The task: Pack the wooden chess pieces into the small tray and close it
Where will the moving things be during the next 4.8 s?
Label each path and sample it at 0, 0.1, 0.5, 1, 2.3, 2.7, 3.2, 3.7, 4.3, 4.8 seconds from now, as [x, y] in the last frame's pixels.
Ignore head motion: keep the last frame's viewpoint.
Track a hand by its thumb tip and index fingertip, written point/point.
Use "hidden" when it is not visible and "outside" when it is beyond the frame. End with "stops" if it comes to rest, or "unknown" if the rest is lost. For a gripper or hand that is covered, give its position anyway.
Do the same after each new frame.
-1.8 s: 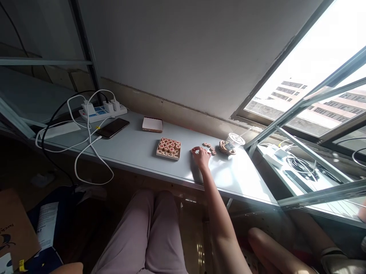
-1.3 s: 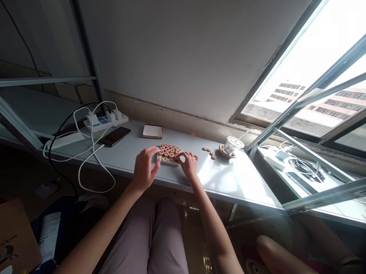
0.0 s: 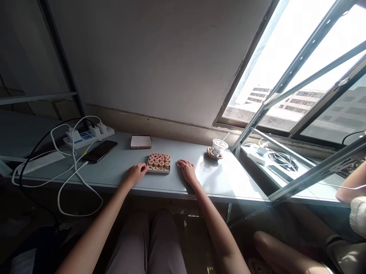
round wooden chess piece: hidden hidden [187, 165] hidden [182, 166] [161, 167] stops
right hand: [180, 164]/[177, 162] [179, 163]/[177, 162] [148, 167]/[147, 163] [181, 164]/[178, 163] [181, 165]/[180, 164] [160, 167]/[159, 166] [163, 167]/[162, 162] [161, 167]/[161, 165] [178, 166]/[178, 160] [191, 168]/[189, 167]

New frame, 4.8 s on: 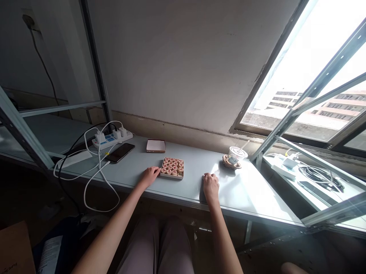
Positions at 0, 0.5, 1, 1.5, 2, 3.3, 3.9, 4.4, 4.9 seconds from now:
cardboard box lid: [156, 146] [156, 146] [156, 146] [156, 146] [156, 146] [157, 145] [184, 152] [181, 158] [176, 165]
left hand: [160, 169]/[158, 176] [160, 169]/[158, 176] [160, 169]/[158, 176] [160, 169]/[158, 176] [160, 169]/[158, 176] [157, 155]/[159, 153] [170, 149]/[172, 150] [172, 152]/[170, 151] [169, 157]/[165, 151]
right hand: [205, 176]/[203, 175] [181, 173]/[179, 172] [176, 175]/[173, 172] [178, 175]/[177, 174] [179, 174]/[177, 175] [183, 169]/[179, 166] [184, 170]/[190, 161] [190, 171]/[189, 163] [183, 177]/[180, 169]

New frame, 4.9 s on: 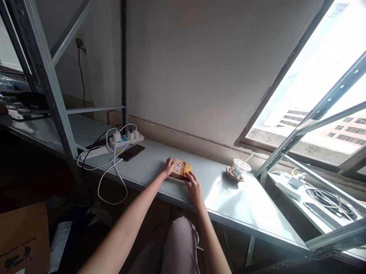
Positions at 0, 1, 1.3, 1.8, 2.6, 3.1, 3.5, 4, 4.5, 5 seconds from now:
cardboard box lid: [181, 169] [179, 170] [179, 172] [178, 172] [188, 167] [153, 153] stops
round wooden chess piece: hidden hidden hidden hidden hidden [187, 167] [187, 167] [187, 166] [194, 168] [194, 167]
left hand: [176, 161]/[172, 156] [171, 166]/[170, 159] [170, 167]/[171, 165] [170, 166]/[170, 165] [177, 174]/[178, 167] [169, 160]/[172, 157] [171, 161]/[172, 160] stops
right hand: [187, 181]/[185, 173] [183, 181]/[184, 170] [184, 181]/[187, 171] [184, 182]/[187, 171] [186, 182]/[197, 169] [195, 175]/[198, 167] [191, 164]/[187, 163] [188, 166]/[187, 165] [195, 165]/[194, 166] [188, 168]/[188, 167]

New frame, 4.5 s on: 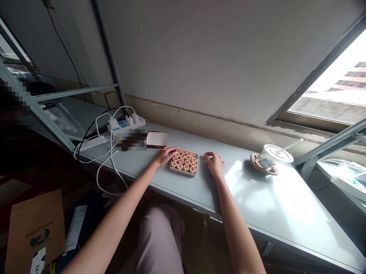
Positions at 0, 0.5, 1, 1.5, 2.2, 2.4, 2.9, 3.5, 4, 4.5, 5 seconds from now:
round wooden chess piece: hidden [196, 158] [200, 158] [204, 158] stops
round wooden chess piece: hidden hidden hidden hidden [203, 166] [211, 166] stops
right hand: [205, 153]/[206, 154] [196, 158]/[197, 157] [198, 159]/[197, 157] [204, 163]/[207, 164] [202, 166]/[203, 166] [214, 163]/[219, 164] [191, 155]/[188, 151] [211, 154]/[212, 154] [197, 159]/[191, 156] [188, 158]/[188, 156] [213, 157]/[213, 157]

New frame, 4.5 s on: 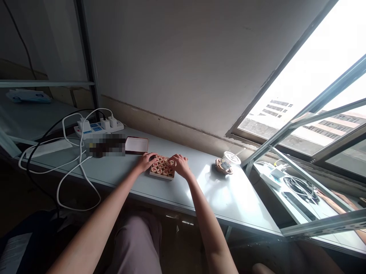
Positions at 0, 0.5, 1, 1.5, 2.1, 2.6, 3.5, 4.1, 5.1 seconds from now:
round wooden chess piece: hidden hidden hidden hidden hidden [168, 172] [193, 169] hidden hidden
right hand: [169, 163]/[169, 161] [189, 162]/[189, 162] [189, 162]/[188, 159] [171, 167]/[171, 165] [197, 169]/[192, 163] [167, 171]/[165, 170] [193, 168]/[194, 170] [180, 159]/[179, 154] [162, 160]/[160, 156]

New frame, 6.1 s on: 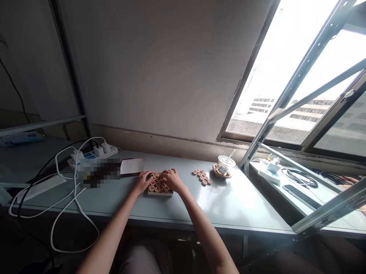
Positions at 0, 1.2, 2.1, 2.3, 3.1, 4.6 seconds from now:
right hand: [162, 179]/[159, 177] [163, 188]/[161, 185] [200, 180]/[195, 174] [186, 182]/[182, 177] [158, 190]/[158, 185] [158, 176]/[152, 173]

